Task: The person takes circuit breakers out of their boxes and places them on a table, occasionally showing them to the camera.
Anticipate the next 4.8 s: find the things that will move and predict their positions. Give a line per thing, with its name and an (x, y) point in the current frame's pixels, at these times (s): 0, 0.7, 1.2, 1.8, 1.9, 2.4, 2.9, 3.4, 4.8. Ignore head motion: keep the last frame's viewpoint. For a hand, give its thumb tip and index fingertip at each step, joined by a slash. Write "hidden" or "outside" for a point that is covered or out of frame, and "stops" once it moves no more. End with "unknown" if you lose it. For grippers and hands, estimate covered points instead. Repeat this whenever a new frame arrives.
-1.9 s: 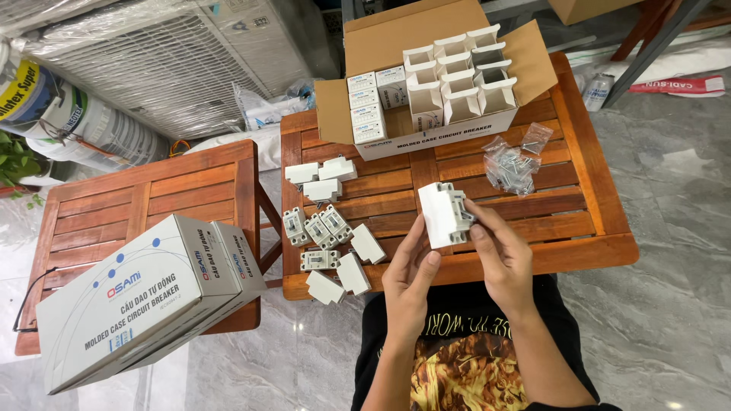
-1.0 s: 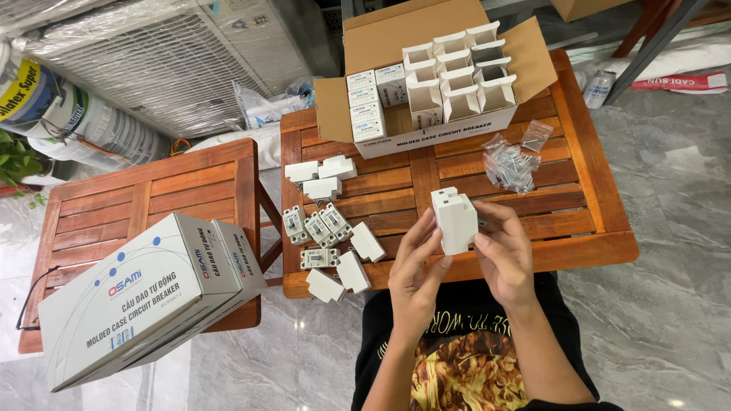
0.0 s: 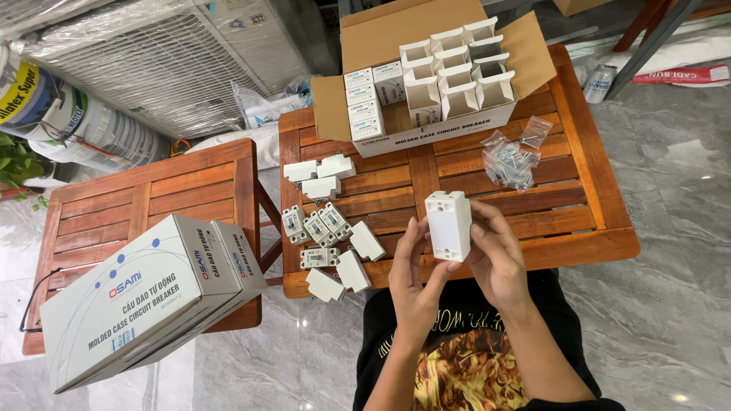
left hand: (451, 261)/(413, 220) (457, 258)/(423, 223) (456, 259)/(430, 224) (454, 259)/(431, 223) (453, 258)/(431, 223) (452, 259)/(426, 221) (457, 259)/(430, 221) (455, 258)/(432, 223) (461, 258)/(443, 223)
right hand: (476, 231)/(466, 204) (473, 236)/(462, 204) (474, 244)/(461, 209) (476, 243)/(460, 213) (476, 242)/(459, 212) (479, 247)/(464, 212) (484, 234)/(468, 216) (481, 233)/(461, 208) (478, 224)/(454, 207)

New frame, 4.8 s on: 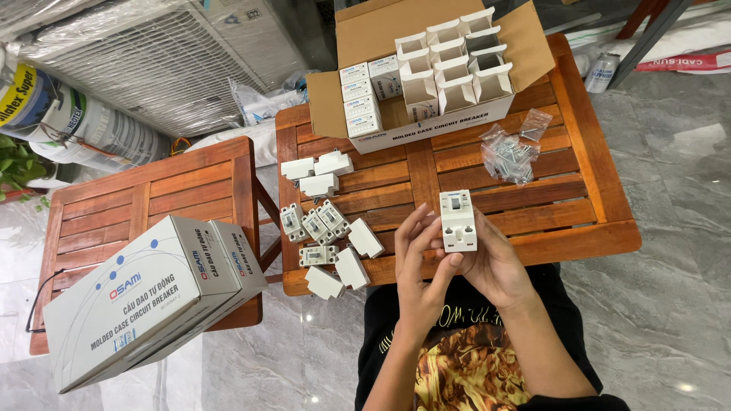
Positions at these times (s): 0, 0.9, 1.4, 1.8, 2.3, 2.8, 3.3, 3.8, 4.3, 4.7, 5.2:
white circuit breaker: (458, 220) (459, 225) (465, 230) (461, 228) (489, 206) (512, 205) (479, 236) (463, 215) (472, 213) (466, 216) (464, 220)
small white breaker box: (420, 95) (420, 95) (420, 95) (420, 95) (420, 95) (416, 89) (464, 205) (453, 204) (465, 226) stops
left hand: (458, 253)/(439, 218) (452, 254)/(439, 222) (456, 255)/(450, 226) (451, 251)/(444, 226) (447, 188)/(445, 166) (420, 95)/(404, 90) (454, 213)/(453, 192) (484, 245)/(457, 204) stops
right hand: (476, 218)/(452, 201) (477, 219)/(458, 205) (481, 223)/(462, 208) (481, 222)/(462, 211) (489, 214)/(492, 195) (512, 210)/(513, 192) (484, 252)/(494, 214) (463, 229)/(481, 204) (459, 223)/(483, 198) (452, 225)/(476, 204) (460, 228)/(475, 211)

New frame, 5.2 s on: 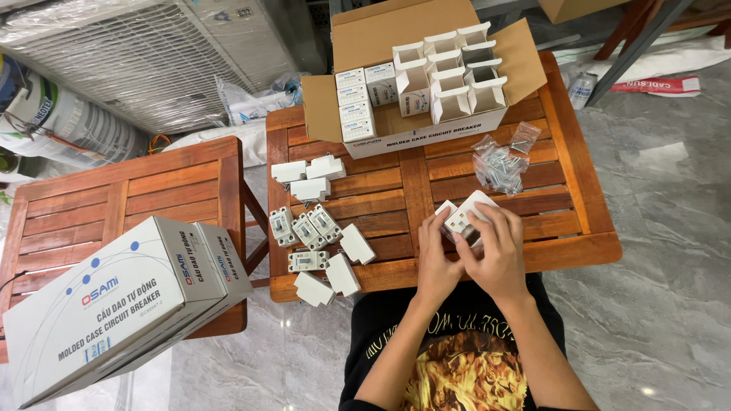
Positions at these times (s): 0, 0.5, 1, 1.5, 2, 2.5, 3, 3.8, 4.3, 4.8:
white circuit breaker: (459, 224) (461, 228) (454, 234) (454, 236) (454, 235) (451, 237) (452, 231) hidden hidden hidden
small clear bag of screws: (524, 137) (524, 137) (519, 141) (512, 152) (515, 148) (464, 241) hidden hidden hidden hidden
left hand: (479, 249)/(449, 208) (487, 257)/(447, 214) (475, 262)/(438, 224) (473, 262)/(439, 225) (472, 261)/(439, 225) (474, 257)/(440, 226) (469, 260)/(418, 226) (458, 252)/(450, 240) (456, 254)/(435, 230) (446, 249)/(446, 236)
right hand: (455, 231)/(470, 215) (537, 173)/(533, 161) (521, 141)/(530, 133) (510, 159)/(513, 152) (512, 156)/(513, 146) (475, 238)/(456, 233) (483, 247)/(483, 229) (463, 243)/(474, 234) (461, 245)/(458, 236) (460, 251)/(455, 243)

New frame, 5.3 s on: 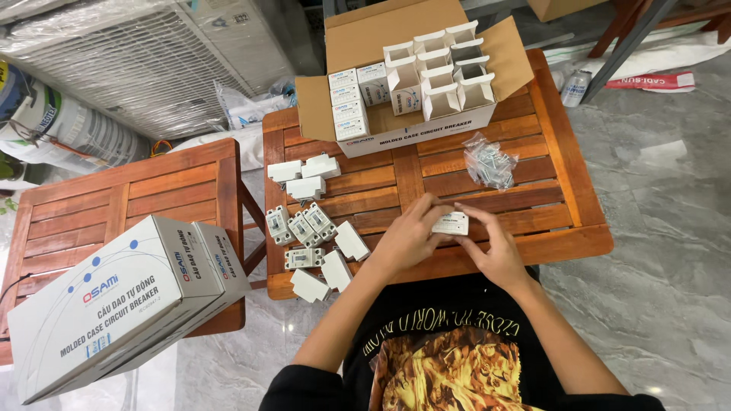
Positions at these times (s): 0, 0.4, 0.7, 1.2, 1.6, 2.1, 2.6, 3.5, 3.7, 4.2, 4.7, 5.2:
white circuit breaker: (336, 271) (336, 271) (336, 271) (336, 271) (336, 271) (334, 279) (397, 245) (423, 245) (409, 246) (416, 252) (422, 261) (421, 253)
small white breaker box: (449, 225) (376, 107) (374, 94) (374, 95) (373, 102) stops
left hand: (445, 236)/(450, 206) (375, 127)/(368, 96) (372, 109)/(369, 81) (372, 105)/(365, 82) (290, 212)/(278, 192) (314, 318)/(307, 306) (391, 272)/(372, 230) (415, 254)/(408, 221) (395, 245)/(409, 225) (395, 249)/(410, 227) (404, 254)/(418, 231) (404, 250)/(418, 230)
right hand: (453, 237)/(462, 208) (415, 147)/(414, 126) (405, 119)/(396, 107) (405, 123)/(394, 106) (340, 219)/(332, 197) (343, 304)/(313, 265) (395, 285)/(399, 212) (419, 265)/(443, 234) (416, 279)/(422, 246) (425, 273)/(425, 236) (423, 280)/(426, 245) (439, 251)/(429, 236)

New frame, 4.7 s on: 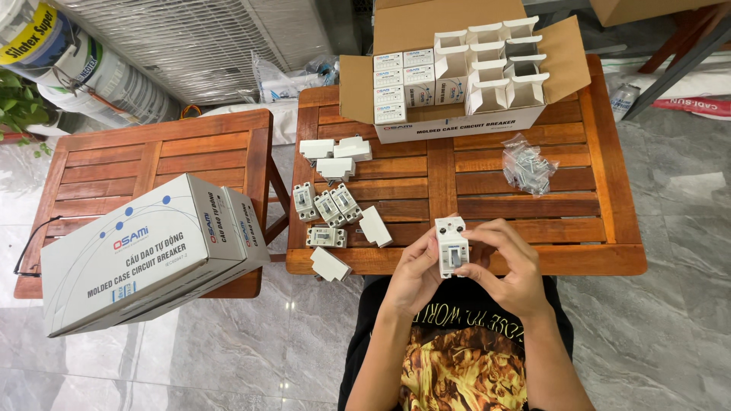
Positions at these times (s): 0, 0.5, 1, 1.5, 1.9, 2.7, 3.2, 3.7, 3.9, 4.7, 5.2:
white circuit breaker: (452, 247) (451, 239) (442, 236) (448, 238) (447, 237) (436, 231) (438, 230) (448, 230) (446, 229) (443, 227) (460, 236)
left hand: (433, 238)/(449, 218) (434, 234)/(449, 217) (424, 230)/(438, 213) (429, 230)/(443, 212) (427, 229)/(441, 213) (417, 229)/(429, 218) (420, 233)/(426, 222) (434, 239)/(433, 215) (430, 238)/(431, 212) (425, 234)/(432, 208) (442, 244)/(446, 215)
right hand: (455, 264)/(463, 230) (473, 238)/(465, 223) (458, 254)/(457, 216) (455, 263)/(455, 225) (455, 261)/(453, 231) (452, 258)/(450, 225) (459, 250)/(451, 223) (467, 243)/(461, 221) (473, 242)/(460, 221) (454, 253)/(459, 218) (468, 251)/(470, 223)

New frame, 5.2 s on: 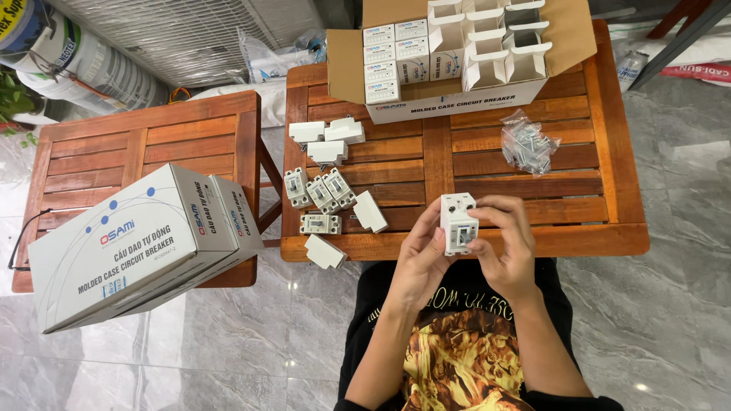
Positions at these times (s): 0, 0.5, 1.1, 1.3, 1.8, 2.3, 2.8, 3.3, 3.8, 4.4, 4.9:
white circuit breaker: (459, 223) (473, 224) (457, 219) (461, 221) (444, 207) (455, 210) (456, 213) stops
left hand: (441, 231)/(444, 200) (453, 230)/(459, 201) (436, 225)/(444, 200) (439, 226)/(452, 205) (431, 222)/(431, 193) (436, 229)/(439, 198) (441, 236)/(435, 201) (451, 243)/(435, 199) (445, 237)/(437, 201) (466, 251)/(429, 200) (464, 246)/(430, 198)
right hand: (467, 240)/(470, 210) (497, 208)/(480, 198) (458, 243)/(460, 211) (459, 245)/(459, 226) (459, 238)/(465, 199) (467, 229)/(474, 196) (472, 233)/(474, 199) (481, 231)/(481, 197) (478, 225)/(482, 194) (486, 219)/(481, 189) (482, 229)/(474, 195)

